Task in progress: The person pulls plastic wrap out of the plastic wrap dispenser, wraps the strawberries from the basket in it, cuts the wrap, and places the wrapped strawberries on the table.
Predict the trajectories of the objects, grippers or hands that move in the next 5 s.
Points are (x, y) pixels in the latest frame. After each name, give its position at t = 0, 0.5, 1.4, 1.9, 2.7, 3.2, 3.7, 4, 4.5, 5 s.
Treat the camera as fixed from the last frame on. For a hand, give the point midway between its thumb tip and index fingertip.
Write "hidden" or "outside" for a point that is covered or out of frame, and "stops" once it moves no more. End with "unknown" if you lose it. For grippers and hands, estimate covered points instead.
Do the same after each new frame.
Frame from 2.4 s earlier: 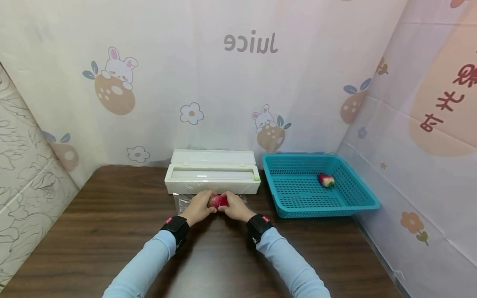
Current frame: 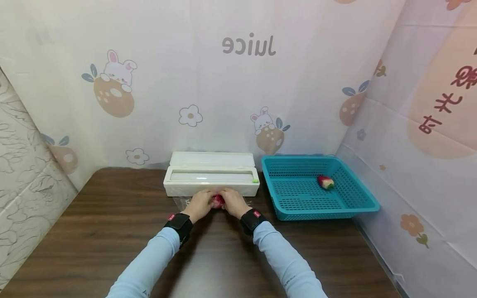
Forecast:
clear plastic wrap sheet: (213, 202) (212, 201) (213, 202) (211, 202) (213, 202) (215, 200) (224, 193) stops
left hand: (222, 199) (221, 198) (222, 199) (223, 199) (228, 207) (234, 209) (245, 196) (259, 183) stops
right hand: (228, 201) (226, 200) (225, 201) (228, 194) (259, 185) (261, 186) (262, 186) (260, 185) (260, 183) (261, 181)

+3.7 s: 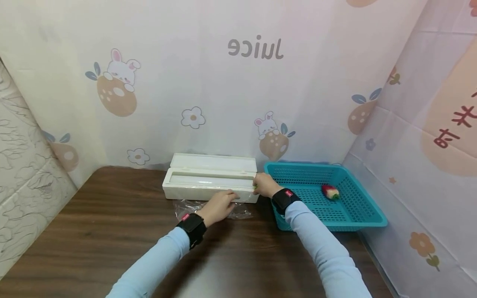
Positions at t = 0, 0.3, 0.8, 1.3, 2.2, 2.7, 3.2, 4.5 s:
green sliding cutter: (255, 187) (253, 187) (254, 186) (253, 187) (242, 187) stops
left hand: (245, 203) (260, 190) (263, 189) (262, 189) (250, 189) stops
right hand: (263, 194) (261, 192) (261, 190) (262, 188) (262, 192) (260, 191) (255, 192) (255, 187)

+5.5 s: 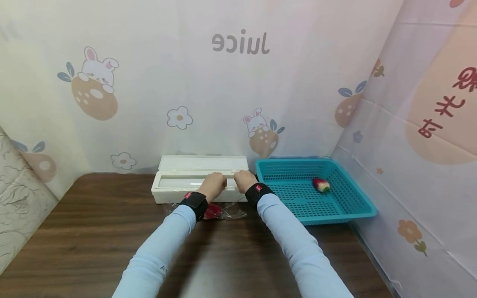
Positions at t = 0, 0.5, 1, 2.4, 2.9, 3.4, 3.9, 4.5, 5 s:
green sliding cutter: (224, 185) (216, 185) (210, 185) (181, 181) (172, 181) (157, 182) (156, 185) stops
left hand: (231, 187) (223, 187) (218, 187) (189, 187) (180, 188) (166, 189) (173, 186) (217, 211) (216, 212)

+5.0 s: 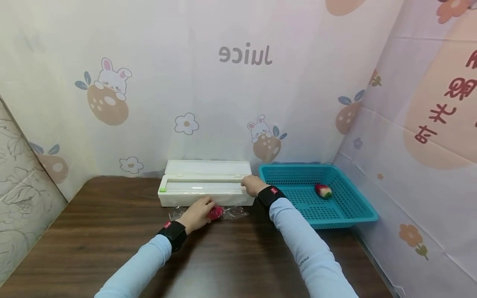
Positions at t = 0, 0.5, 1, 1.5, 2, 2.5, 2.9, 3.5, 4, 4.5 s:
red strawberry with pale top: (215, 213) (214, 224) (221, 242) (221, 245) (219, 247) (219, 243) (218, 240) (217, 239) (216, 236) (216, 233)
clear plastic wrap sheet: (211, 213) (209, 220) (216, 237) (214, 240) (213, 241) (215, 240) (215, 239) (214, 237) (213, 235) (213, 233)
left hand: (220, 214) (222, 227) (228, 244) (228, 249) (226, 251) (225, 244) (225, 242) (223, 238) (223, 238) (221, 233)
right hand: (251, 188) (240, 195) (230, 226) (229, 234) (229, 233) (229, 231) (230, 227) (222, 238) (226, 236) (226, 231)

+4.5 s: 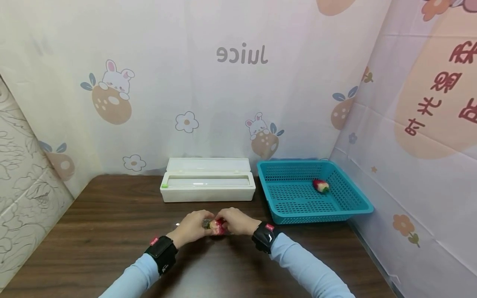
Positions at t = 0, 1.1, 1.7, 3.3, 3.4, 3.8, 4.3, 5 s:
red strawberry with pale top: (217, 226) (216, 222) (217, 220) (226, 226) (227, 224) (220, 222) (220, 223) (217, 216)
clear plastic wrap sheet: (214, 226) (213, 223) (215, 221) (210, 223) (212, 221) (215, 220) (214, 220) (216, 214)
left hand: (221, 226) (222, 223) (221, 219) (191, 212) unknown

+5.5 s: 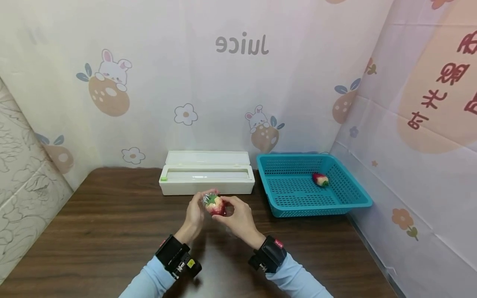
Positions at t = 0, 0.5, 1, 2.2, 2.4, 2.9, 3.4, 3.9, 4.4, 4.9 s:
red strawberry with pale top: (215, 205) (214, 207) (216, 205) (213, 206) (210, 206) (216, 210) (221, 222) (224, 223) (225, 220) (228, 222)
clear plastic wrap sheet: (214, 204) (214, 205) (216, 204) (214, 212) (212, 213) (216, 211) (221, 219) (225, 220) (225, 217) (228, 220)
left hand: (215, 192) (217, 196) (217, 196) (215, 197) (213, 196) (217, 202) (222, 213) (225, 215) (225, 213) (230, 221)
right hand: (223, 208) (222, 208) (224, 208) (219, 236) (225, 230) (226, 224) (230, 215) (235, 208) (234, 202) (233, 208)

